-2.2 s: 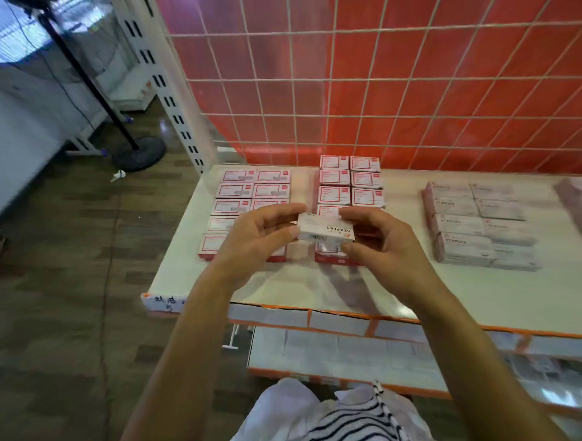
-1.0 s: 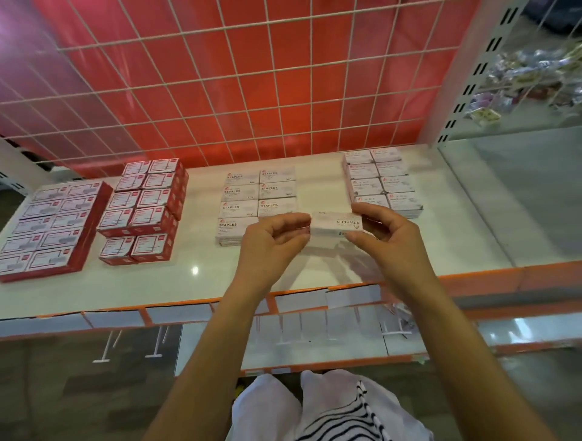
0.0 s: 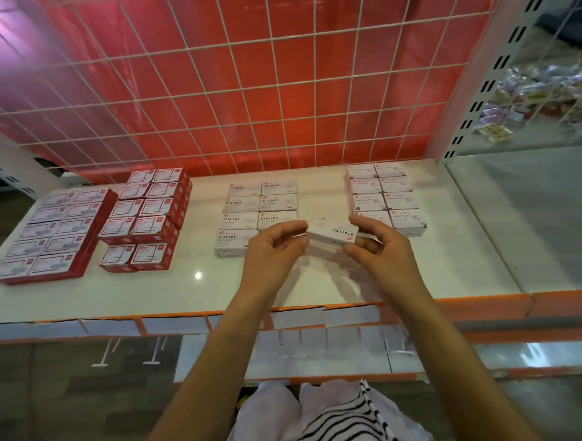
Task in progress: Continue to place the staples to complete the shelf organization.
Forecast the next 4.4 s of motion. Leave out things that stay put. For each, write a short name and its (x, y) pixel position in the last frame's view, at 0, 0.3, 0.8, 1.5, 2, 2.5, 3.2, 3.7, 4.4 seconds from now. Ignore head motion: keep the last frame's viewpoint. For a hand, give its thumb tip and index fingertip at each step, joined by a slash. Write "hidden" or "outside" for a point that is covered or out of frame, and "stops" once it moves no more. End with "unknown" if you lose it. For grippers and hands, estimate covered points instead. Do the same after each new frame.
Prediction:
white staples box: (332, 233) (317, 222) (315, 219) (307, 230) (296, 233) (290, 243) (279, 239) stops
left hand: (307, 240)/(307, 221) (307, 240)/(297, 214) (304, 235)/(294, 209) (299, 252)/(302, 216) (290, 248)/(285, 215) (264, 247)/(258, 219) (242, 247)/(231, 234) (238, 248)/(232, 238) (240, 255)/(203, 228)
right hand: (345, 248)/(349, 215) (316, 240)/(330, 216) (312, 241)/(326, 216) (330, 225)/(329, 208) (314, 243)/(317, 221) (305, 252)/(302, 226) (289, 245)/(293, 222) (290, 245)/(292, 225) (287, 245)/(298, 220)

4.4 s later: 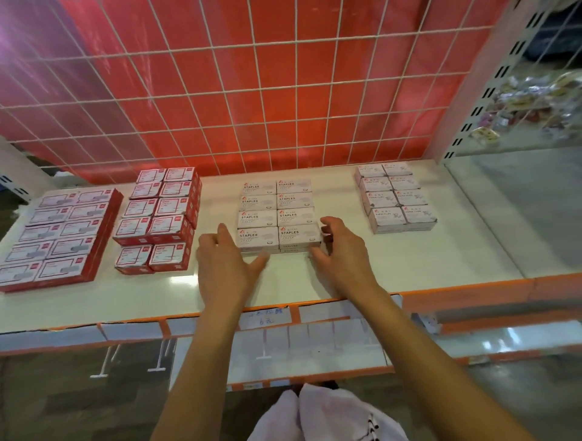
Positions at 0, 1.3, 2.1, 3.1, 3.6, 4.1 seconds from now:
small white staples box: hidden outside outside outside outside (571, 216)
left hand: (264, 253)/(224, 227) outside outside outside outside (577, 229)/(559, 202)
right hand: (310, 242)/(319, 218) outside outside outside outside outside

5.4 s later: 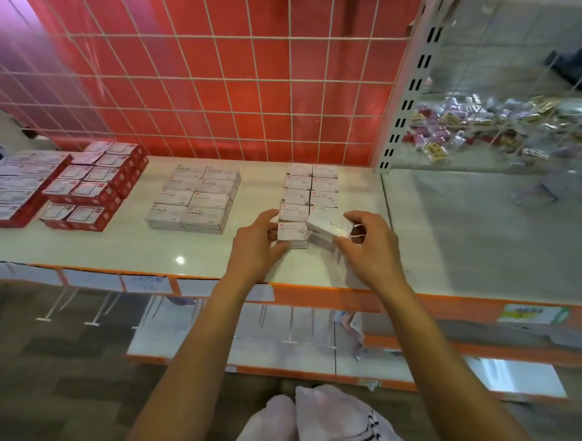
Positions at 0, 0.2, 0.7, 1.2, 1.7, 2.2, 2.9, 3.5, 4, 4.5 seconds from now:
white staples box: (329, 224) (319, 218) (287, 204) (225, 200) (174, 190) (154, 196) (141, 206) (160, 198) (183, 172) (191, 168)
left hand: (290, 241)/(278, 207) (290, 239)/(280, 208) (266, 214)/(264, 200) (234, 217)/(223, 194) (168, 208)/(171, 179) (138, 202)/(144, 182) (121, 213)/(123, 181) (136, 204)/(139, 177) (159, 175)/(165, 158) (163, 171)/(177, 157)
right hand: (337, 235)/(345, 210) (327, 228)/(333, 203) (289, 219)/(300, 195) (245, 219)/(237, 194) (187, 188)/(190, 173) (165, 206)/(163, 189) (144, 217)/(146, 188) (169, 208)/(174, 178) (190, 177)/(191, 166) (200, 173)/(200, 166)

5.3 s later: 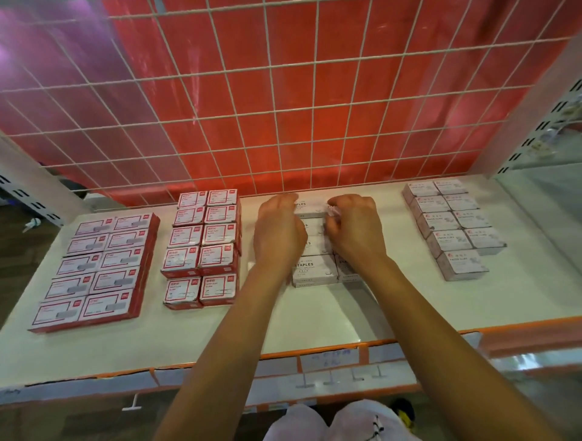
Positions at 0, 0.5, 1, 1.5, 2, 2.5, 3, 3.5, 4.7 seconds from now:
left hand: (291, 213)/(293, 191) (438, 231)/(444, 202) outside outside outside outside outside outside outside
right hand: (330, 211)/(330, 201) (459, 243)/(461, 221) outside outside outside outside outside outside outside

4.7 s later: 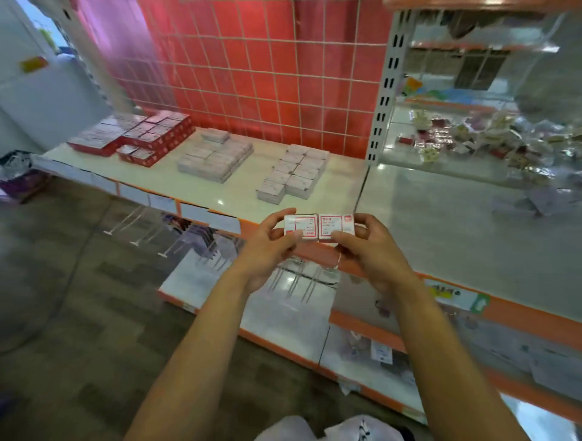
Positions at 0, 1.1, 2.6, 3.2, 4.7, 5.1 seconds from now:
red and white staples box: (301, 226) (166, 167) (115, 142) (125, 146) (115, 140) (115, 140)
red and white staples box: (336, 226) (188, 155) (118, 138) (123, 140) (66, 102) (69, 101)
left hand: (301, 234)/(298, 213) (179, 173)/(170, 156) (119, 150)/(124, 125) (123, 154)/(130, 144) (103, 112)/(114, 113) (110, 124)/(120, 119)
right hand: (332, 232)/(341, 218) (182, 169)/(186, 144) (132, 154)/(147, 137) (135, 155)/(151, 155) (123, 132)/(109, 112) (104, 125)/(116, 110)

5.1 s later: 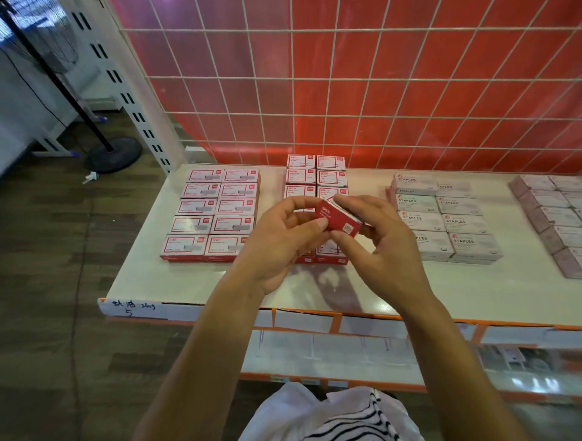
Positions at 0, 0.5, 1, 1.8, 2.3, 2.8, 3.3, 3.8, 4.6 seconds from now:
red and white staples box: (339, 218) (337, 241) (330, 234) (398, 263) (450, 285) hidden hidden hidden hidden
left hand: (324, 221)/(323, 203) (303, 229)/(284, 195) (309, 248)/(294, 204) (412, 239)/(377, 188) outside outside outside outside outside
right hand: (328, 228)/(334, 193) (343, 255)/(335, 233) (339, 251)/(335, 229) (414, 264)/(421, 235) outside outside outside outside outside

